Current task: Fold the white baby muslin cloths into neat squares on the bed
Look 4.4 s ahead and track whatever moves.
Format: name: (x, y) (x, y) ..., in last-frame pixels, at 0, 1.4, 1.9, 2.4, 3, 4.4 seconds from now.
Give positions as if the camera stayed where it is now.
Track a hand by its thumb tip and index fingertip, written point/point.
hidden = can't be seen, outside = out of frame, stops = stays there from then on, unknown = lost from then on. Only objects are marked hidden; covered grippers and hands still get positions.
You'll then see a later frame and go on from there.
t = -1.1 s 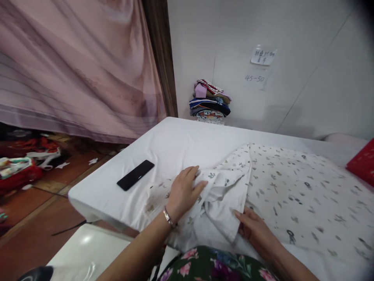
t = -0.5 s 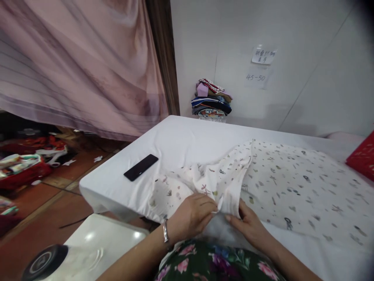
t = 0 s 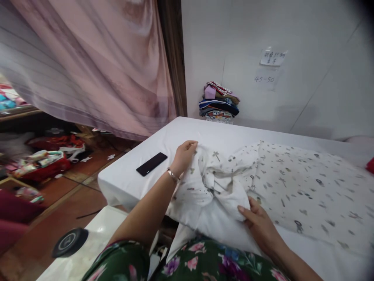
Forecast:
white printed muslin cloth: (269, 183) (266, 183) (271, 182) (273, 174) (274, 178) (267, 178)
left hand: (196, 145)/(198, 147) (189, 194)/(199, 194) (182, 159)/(186, 161) (185, 164)/(185, 166) (211, 190)/(213, 180) (210, 186)/(216, 182)
right hand: (241, 205)/(237, 191) (238, 214)/(234, 194) (228, 186)/(223, 181) (232, 163)/(230, 166) (222, 175)/(218, 168) (221, 193)/(218, 187)

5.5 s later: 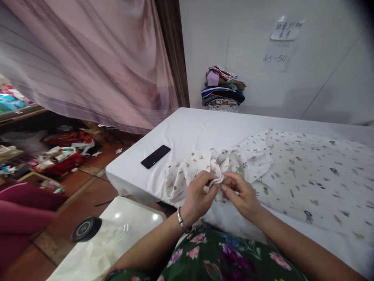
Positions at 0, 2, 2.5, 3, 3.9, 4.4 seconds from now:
white printed muslin cloth: (275, 170) (263, 152) (241, 151) (236, 156) (231, 151) (227, 151)
left hand: (217, 185)/(220, 183) (175, 74)/(175, 79) unknown
right hand: (224, 187)/(223, 180) (243, 178)/(236, 177) (245, 175)/(238, 177) unknown

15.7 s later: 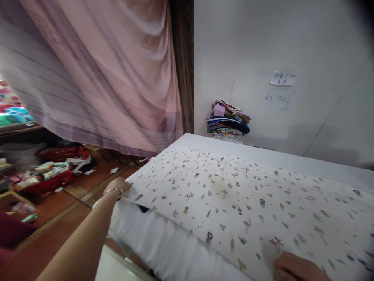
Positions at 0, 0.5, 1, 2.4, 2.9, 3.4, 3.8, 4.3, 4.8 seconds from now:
white printed muslin cloth: (254, 209) (238, 198) (232, 195) (233, 194) (233, 193) (233, 193) (234, 195) (234, 194) (235, 190)
left hand: (130, 184)/(127, 184) (192, 152)/(192, 152) (200, 150)/(201, 151) (202, 147)/(199, 149) (202, 151)/(199, 151) (201, 145)/(199, 147) (200, 144)/(199, 146) (207, 148)/(201, 152) (203, 150)/(204, 149)

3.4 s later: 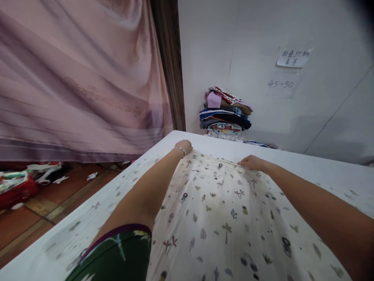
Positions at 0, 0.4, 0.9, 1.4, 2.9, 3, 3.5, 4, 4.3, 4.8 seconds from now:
white printed muslin cloth: (238, 219) (239, 220) (239, 220) (239, 211) (237, 213) (237, 214) (237, 214) (238, 215) (239, 214) (236, 214)
left hand: (191, 149)/(190, 151) (191, 147)/(190, 149) (200, 152)/(193, 157) (195, 155)/(196, 153) (173, 151)/(176, 149) (172, 149)/(176, 145) (168, 153)/(171, 152) (166, 151)/(167, 144) (170, 153)/(168, 150) (180, 159)/(177, 153)

